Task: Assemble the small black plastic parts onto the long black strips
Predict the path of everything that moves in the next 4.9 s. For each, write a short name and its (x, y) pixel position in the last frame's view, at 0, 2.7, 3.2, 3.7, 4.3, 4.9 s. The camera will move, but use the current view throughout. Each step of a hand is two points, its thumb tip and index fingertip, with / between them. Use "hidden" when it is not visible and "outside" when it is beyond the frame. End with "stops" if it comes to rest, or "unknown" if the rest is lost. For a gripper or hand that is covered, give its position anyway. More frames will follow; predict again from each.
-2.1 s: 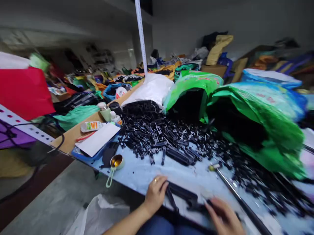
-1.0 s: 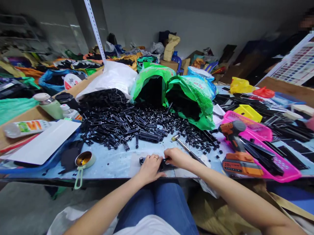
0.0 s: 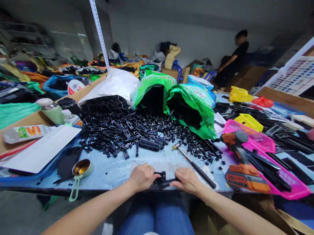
long black plastic housing: (161, 178) (160, 160) (158, 154) (151, 154) stops
short black plastic lever: hidden hidden hidden (134, 153) (143, 164) (137, 171)
left hand: (159, 175)/(151, 175) (159, 168)/(160, 155) (159, 160)/(158, 149) (136, 137)/(138, 136) (142, 165)/(143, 162) (139, 172)/(140, 166)

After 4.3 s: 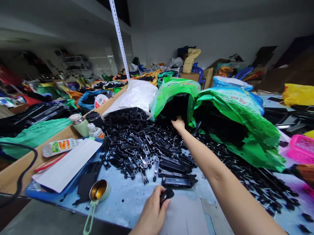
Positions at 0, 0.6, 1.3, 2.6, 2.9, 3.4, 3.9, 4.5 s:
short black plastic lever: (166, 195) (158, 206) (187, 220) hidden hidden hidden hidden (174, 223)
long black plastic housing: hidden (207, 211) outside (192, 214) (185, 215) (173, 212) (169, 215) (187, 213)
left hand: (166, 199)/(166, 193) (161, 210)/(163, 199) (192, 228)/(191, 204) (185, 213)/(195, 208) (175, 214)/(185, 208) (187, 224)/(191, 215) outside/(189, 218) (203, 178)/(200, 172)
right hand: (171, 121)/(175, 118) (228, 209)/(226, 200) (204, 228)/(190, 194) (199, 126)/(198, 123) (201, 127)/(198, 128) outside outside/(210, 233) outside/(217, 231)

